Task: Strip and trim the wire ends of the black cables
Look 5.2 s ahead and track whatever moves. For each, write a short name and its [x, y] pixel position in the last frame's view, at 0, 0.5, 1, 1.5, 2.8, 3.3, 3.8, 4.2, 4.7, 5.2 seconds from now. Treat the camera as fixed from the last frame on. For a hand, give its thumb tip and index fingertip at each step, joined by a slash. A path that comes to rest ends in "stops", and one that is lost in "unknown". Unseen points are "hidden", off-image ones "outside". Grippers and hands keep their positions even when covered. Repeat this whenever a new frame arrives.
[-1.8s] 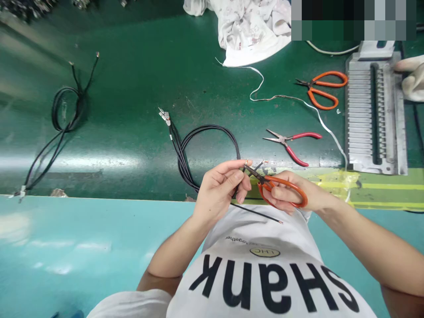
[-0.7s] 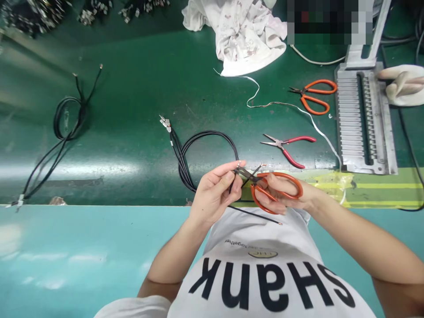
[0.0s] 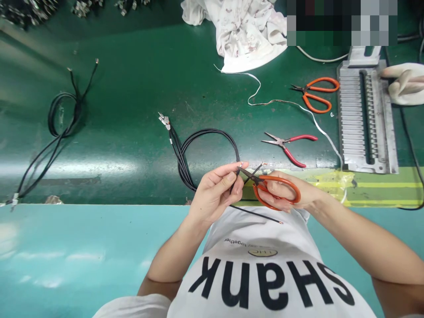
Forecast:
coiled black cable bundle: [202, 165] [211, 164] [216, 165] [216, 165] [207, 166] [208, 165] [210, 165] stops
orange-handled scissors: [270, 188] [304, 166] [306, 174] [299, 172] [285, 194] [283, 193] [305, 173] [305, 169] [308, 173] [282, 112]
left hand: [239, 174]/[246, 165] [266, 191]/[262, 172] [280, 186]/[272, 198] [269, 178]/[271, 179] [252, 177]/[255, 170] [253, 177]/[256, 171] [268, 184]/[265, 183] [270, 187]/[269, 186] [273, 184]/[275, 194] [268, 176]/[265, 178]
right hand: [267, 186]/[276, 206] [278, 182]/[292, 174] [280, 188]/[293, 181] [275, 182]/[287, 178] [284, 183]/[282, 213] [276, 193]/[284, 212] [277, 185]/[291, 177] [277, 183]/[293, 177] [278, 184]/[296, 178] [282, 118]/[283, 102]

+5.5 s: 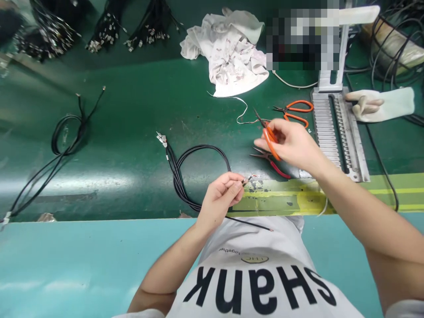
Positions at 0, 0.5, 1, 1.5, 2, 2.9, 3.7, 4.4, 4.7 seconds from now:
coiled black cable bundle: [198, 178] [198, 176] [190, 182] [185, 177] [194, 176] [199, 174] stops
orange-handled scissors: [269, 138] [265, 144] [252, 140] stops
long thin white wire: [255, 121] [255, 121] [246, 116] [251, 170] [257, 188] [260, 166] [254, 170] [243, 167] [244, 167]
left hand: [244, 182]/[246, 184] [246, 178]/[251, 185] [241, 178]/[250, 181] [243, 186]/[244, 168] [253, 184]/[250, 188] [250, 186]/[248, 185] [236, 175]/[244, 181] [239, 180]/[240, 172] [239, 181]/[241, 172]
right hand: [256, 146]/[265, 142] [263, 150]/[262, 140] [252, 119]/[252, 118] [253, 179]/[248, 178] [262, 197]/[258, 198] [258, 188]/[251, 187] [255, 184]/[252, 189] [244, 176]/[241, 182] [245, 177]/[242, 182]

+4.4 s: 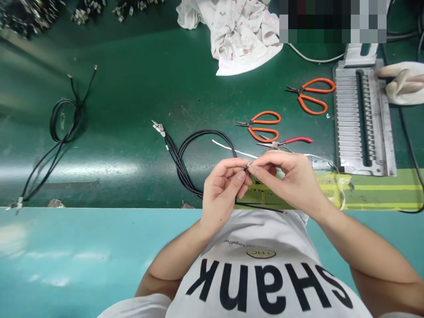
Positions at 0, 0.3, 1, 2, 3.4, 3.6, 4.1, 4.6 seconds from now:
long thin white wire: [255, 159] [255, 158] [255, 160] [260, 158] [245, 154] stops
left hand: [247, 174]/[249, 164] [247, 175]/[249, 164] [246, 180]/[246, 166] [249, 170]/[246, 169] [247, 168]/[244, 171] [248, 168]/[240, 171] [242, 164]/[245, 174] [243, 164]/[248, 175]
right hand: [252, 169]/[249, 176] [253, 169]/[250, 175] [254, 171]/[252, 178] [255, 174]/[253, 178] [248, 161]/[247, 166] [249, 162]/[247, 166] [243, 161]/[244, 164] [248, 163]/[247, 167]

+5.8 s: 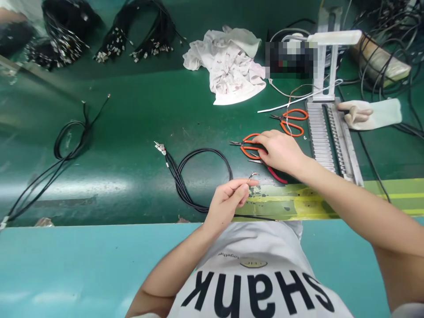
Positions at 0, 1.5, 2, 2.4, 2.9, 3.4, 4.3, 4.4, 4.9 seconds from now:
coiled black cable bundle: [199, 180] [205, 179] [207, 179] [208, 179] [205, 180] stops
orange-handled scissors: [252, 147] [279, 174] [278, 177] [275, 173] [276, 198] [270, 196] [273, 200] [274, 201] [267, 196]
left hand: [250, 185]/[257, 184] [252, 191]/[251, 192] [250, 189]/[249, 189] [247, 186]/[251, 190] [245, 181]/[247, 185] [248, 183]/[248, 191] [243, 181]/[245, 186] [243, 180]/[245, 187] [246, 182]/[248, 191]
right hand: [262, 149]/[254, 142] [256, 190]/[268, 179] [256, 187]/[267, 180] [255, 185]/[266, 177] [260, 205]/[270, 200] [257, 207]/[271, 206] [260, 208]/[277, 206] [260, 210]/[276, 207] [254, 209]/[265, 206]

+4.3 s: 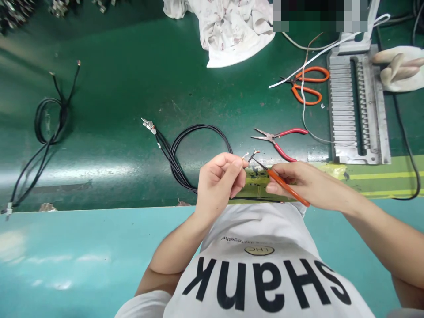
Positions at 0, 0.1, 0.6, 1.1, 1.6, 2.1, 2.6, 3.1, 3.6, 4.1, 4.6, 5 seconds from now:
orange-handled scissors: [282, 182] [282, 183] [275, 178] [276, 176] [268, 177] [283, 183] [283, 182] [281, 186] [293, 166] [275, 197] [276, 201] [287, 170]
left hand: [244, 160]/[247, 167] [245, 159]/[248, 168] [248, 161]/[251, 172] [248, 163]/[252, 174] [247, 162]/[251, 174] [253, 165]/[253, 172] [258, 168]/[255, 173] [255, 166]/[252, 172] [265, 185]/[268, 190] [266, 198]/[267, 205] [267, 203]/[262, 214] [266, 199]/[270, 203]
right hand: [266, 193]/[286, 190] [265, 194]/[285, 190] [259, 194]/[272, 190] [260, 191]/[276, 189] [253, 188]/[275, 180] [267, 196]/[284, 191] [267, 196]/[286, 193] [267, 196]/[291, 191] [277, 180]/[284, 175] [285, 184]/[284, 195] [279, 193]/[281, 201] [278, 201]/[281, 186]

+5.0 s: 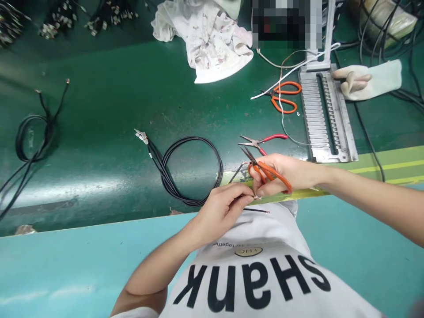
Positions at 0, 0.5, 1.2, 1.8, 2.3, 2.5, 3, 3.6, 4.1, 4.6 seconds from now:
orange-handled scissors: [265, 171] [266, 166] [263, 161] [261, 156] [259, 153] [261, 155] [273, 158] [278, 167] [270, 160] [274, 161]
left hand: [250, 198]/[255, 202] [244, 184]/[248, 183] [236, 167]/[237, 169] [234, 166]/[234, 170] [234, 166]/[232, 168] [234, 168]/[234, 169] [243, 171]/[239, 172] [245, 176]/[246, 176] [245, 176]/[244, 175] [246, 175]/[251, 171]
right hand: [259, 199]/[261, 185] [254, 186]/[259, 175] unknown

